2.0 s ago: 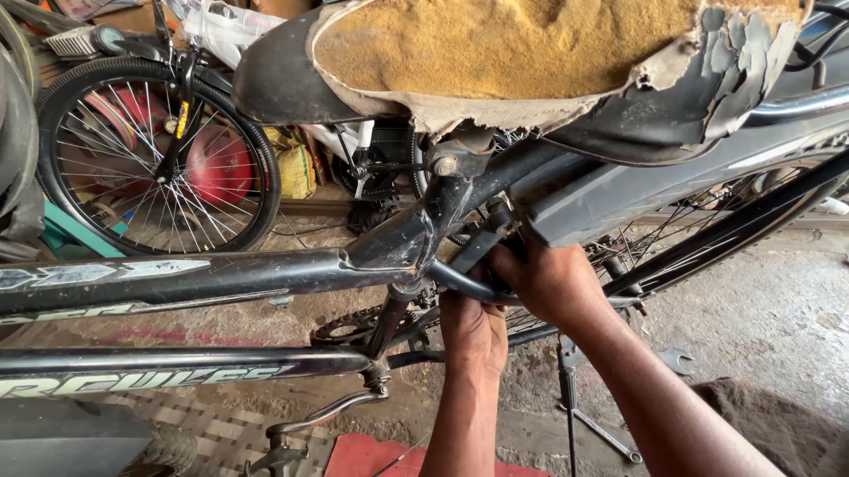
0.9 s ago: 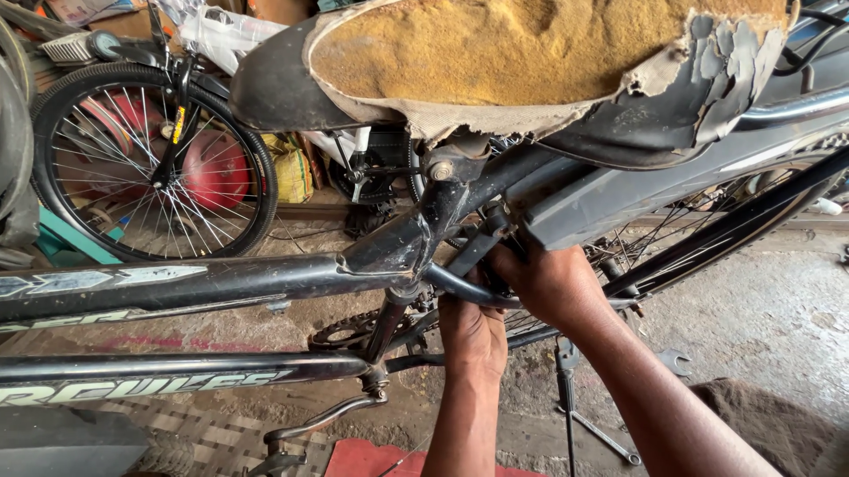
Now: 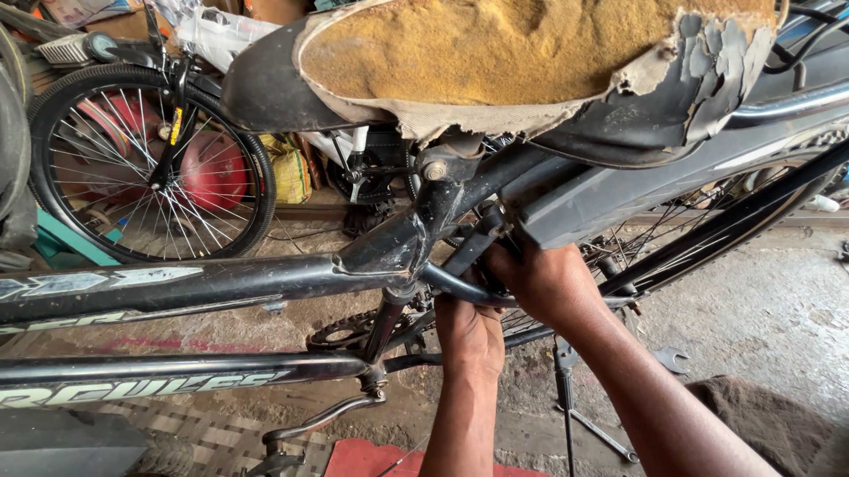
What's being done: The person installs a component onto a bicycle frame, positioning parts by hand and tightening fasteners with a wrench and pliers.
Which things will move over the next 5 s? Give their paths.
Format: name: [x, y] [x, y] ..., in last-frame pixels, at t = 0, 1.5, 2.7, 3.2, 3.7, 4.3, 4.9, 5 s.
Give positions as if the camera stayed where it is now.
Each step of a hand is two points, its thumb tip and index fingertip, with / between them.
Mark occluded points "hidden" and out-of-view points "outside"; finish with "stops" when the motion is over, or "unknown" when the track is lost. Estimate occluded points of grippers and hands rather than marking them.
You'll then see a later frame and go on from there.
small silver combination wrench: hidden [571, 271] [510, 444] [546, 463] stops
dark L-shaped hex key: hidden [683, 456] [683, 456] [683, 456] [686, 461] [662, 424] [612, 327] [603, 321]
silver and black brake caliper: hidden hidden [498, 454] [516, 446] [523, 445] [516, 458] stops
left hand: [462, 269]/[475, 262] [554, 296]/[570, 314] [498, 458]/[494, 450] [516, 442]/[508, 426] [525, 429]/[513, 415] [540, 404]/[529, 390] [587, 325]/[592, 330] [583, 318]/[593, 323]
right hand: [495, 252]/[505, 243] [576, 273]/[605, 272] [570, 452]/[552, 446] [590, 430]/[577, 429] [698, 464]/[681, 453] [683, 420]/[693, 425] [654, 343]/[639, 334] [633, 340]/[629, 339]

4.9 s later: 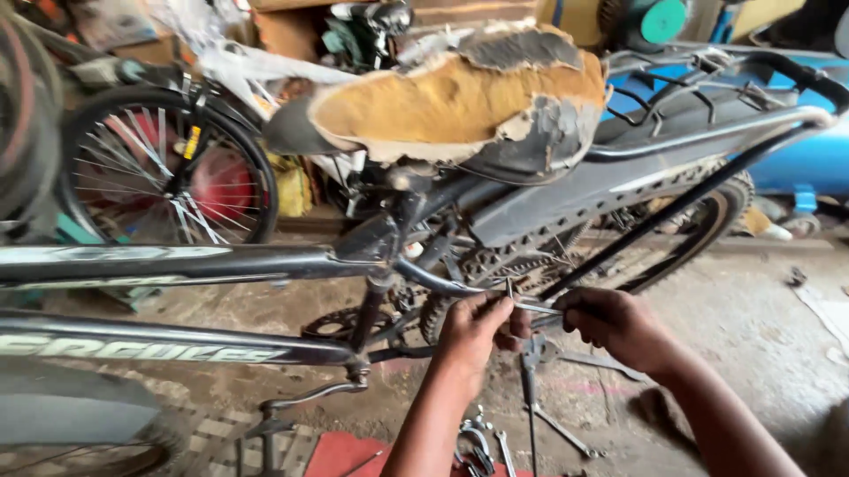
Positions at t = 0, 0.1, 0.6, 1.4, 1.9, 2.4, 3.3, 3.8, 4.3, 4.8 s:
dark L-shaped hex key: [537, 307] [527, 301] hidden hidden hidden [614, 436] outside stops
red-handled slip-joint pliers: hidden hidden hidden hidden hidden hidden outside [833, 435] [574, 314] [528, 228]
left hand: [510, 300]/[515, 305] [503, 292]/[512, 296] [457, 287]/[464, 301] [445, 280]/[448, 281] [538, 306]/[552, 316] [616, 400]/[613, 405] [688, 406]/[684, 408] [727, 402]/[713, 382] [556, 320]/[548, 298] [471, 286]/[481, 237]
right hand: [567, 319]/[560, 314] [550, 315]/[551, 317] [488, 257]/[482, 243] [475, 291]/[475, 287] [580, 291]/[584, 283] [784, 310]/[779, 297] outside outside/[772, 458] [557, 409]/[564, 320] [537, 250]/[536, 242]

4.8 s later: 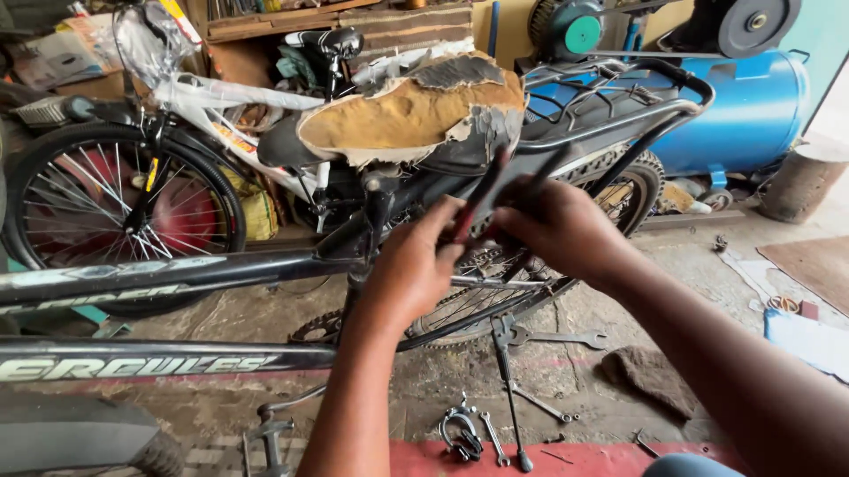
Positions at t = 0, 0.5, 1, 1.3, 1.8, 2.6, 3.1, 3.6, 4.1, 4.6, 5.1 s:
red-handled slip-joint pliers: [494, 201] [481, 216] [497, 237] [509, 233] [492, 244] [469, 254] [447, 249] [430, 249] [461, 233] [462, 246] [457, 254]
left hand: [456, 249]/[460, 211] [425, 246]/[427, 238] [463, 267]/[476, 239] [501, 264]/[507, 234] [476, 248]/[468, 202] [481, 261]/[472, 259] [475, 246]/[469, 234] [418, 255]/[456, 228] [445, 245]/[481, 219] [450, 234]/[479, 218] [443, 228]/[465, 220]
right hand: [502, 216]/[500, 212] [477, 223]/[472, 213] [492, 219]/[486, 221] [530, 200]/[515, 208] [512, 262]/[508, 258] [480, 261]/[491, 255] [465, 248]/[465, 245] [456, 263]/[463, 251] [489, 299]/[465, 250] [507, 260]/[518, 245] [491, 269]/[520, 264]

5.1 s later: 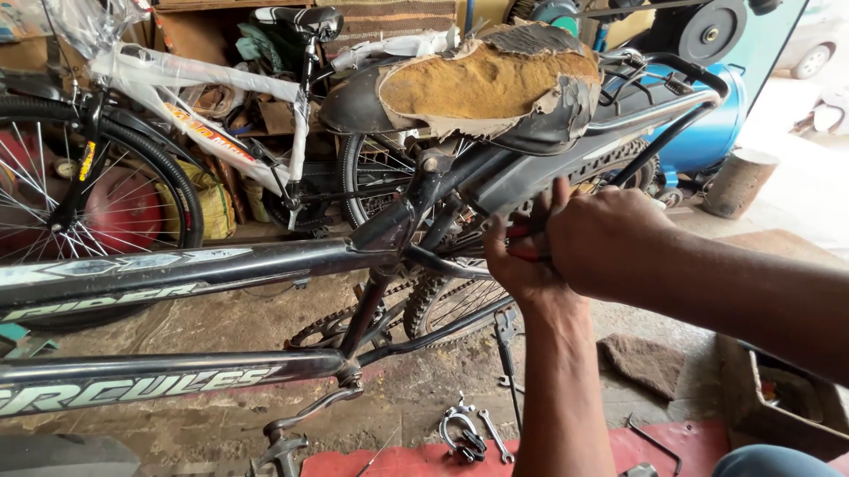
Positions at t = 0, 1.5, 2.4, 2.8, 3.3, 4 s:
red-handled slip-joint pliers: [517, 242] [520, 251] [533, 253] [521, 235] [544, 271] [541, 363]
left hand: [495, 215]/[522, 206] [516, 233]/[529, 243] [535, 231]/[553, 236] [531, 219]/[552, 212] [534, 244]/[549, 234] [485, 347]/[479, 352]
right hand: [564, 256]/[594, 250] [555, 291]/[581, 268] [594, 268]/[569, 237] [591, 235]/[568, 240] [608, 296]/[582, 271] [538, 374]/[539, 369]

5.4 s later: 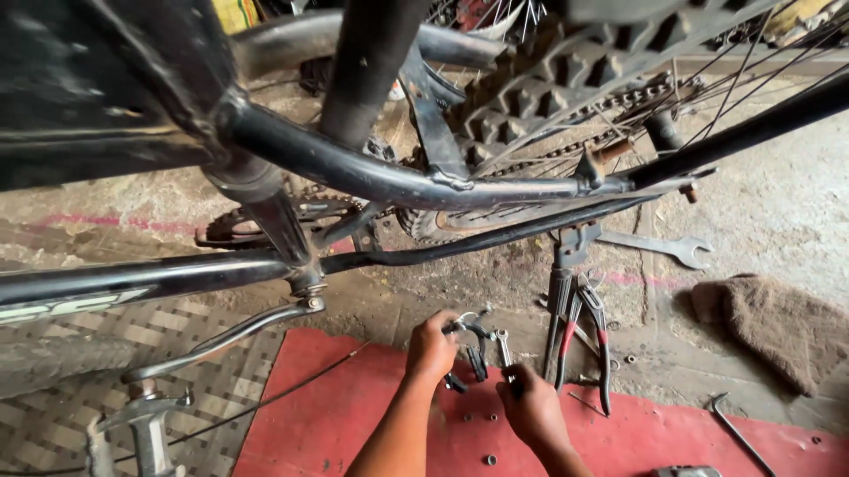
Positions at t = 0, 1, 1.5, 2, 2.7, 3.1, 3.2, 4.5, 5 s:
silver and black brake caliper: [471, 348] outside hidden hidden hidden hidden hidden [600, 290] [534, 202]
left hand: [457, 335]/[457, 317] [503, 360]/[523, 308] [498, 388]/[524, 280] [515, 358]/[555, 258] [513, 272]/[520, 181] [540, 353]/[497, 259] [550, 336]/[488, 243] [571, 187]/[495, 161] [583, 164]/[540, 134]
right hand: [501, 381]/[510, 367] [561, 372]/[554, 336] [655, 363]/[604, 269] [670, 279]/[643, 232] [499, 465]/outside outside/[715, 160] [601, 468]/[678, 153] [614, 265]/[590, 178] [625, 192]/[595, 155]

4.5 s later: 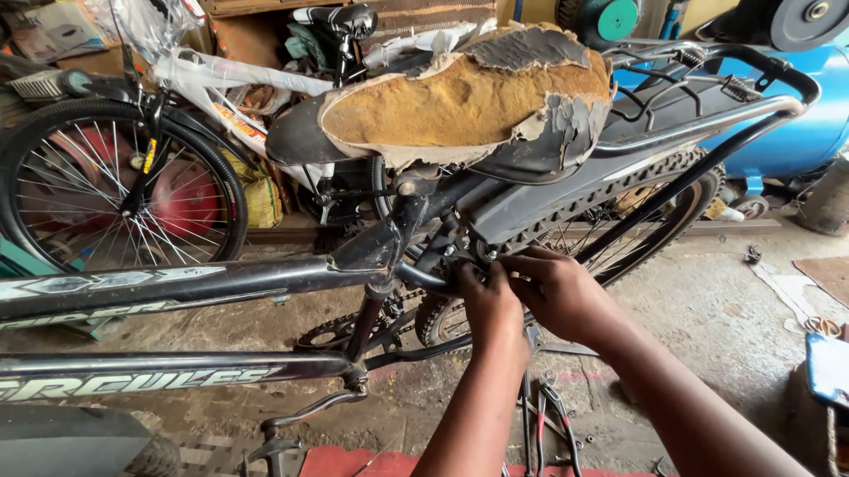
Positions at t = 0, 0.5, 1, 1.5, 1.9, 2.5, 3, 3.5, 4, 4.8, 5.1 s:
silver and black brake caliper: [488, 260] [480, 252] [482, 247] [482, 249] [480, 247] [479, 262] [453, 266] [455, 268] [460, 264] [464, 271] [464, 271]
left hand: [495, 264]/[466, 262] [497, 255]/[483, 250] [482, 247]/[471, 239] [474, 246]/[474, 253] [467, 241]/[469, 242] [451, 282]/[461, 282] [432, 293]/[443, 280] [438, 276]/[444, 271] [426, 266]/[433, 267] stops
right hand: [511, 284]/[498, 258] [513, 264]/[503, 255] [509, 265]/[507, 254] [507, 266]/[508, 244] [509, 264]/[503, 240] [497, 251]/[503, 251] [457, 260]/[468, 265] [467, 278]/[461, 245] [475, 278]/[469, 253] [508, 275]/[508, 252] [516, 269]/[509, 263]

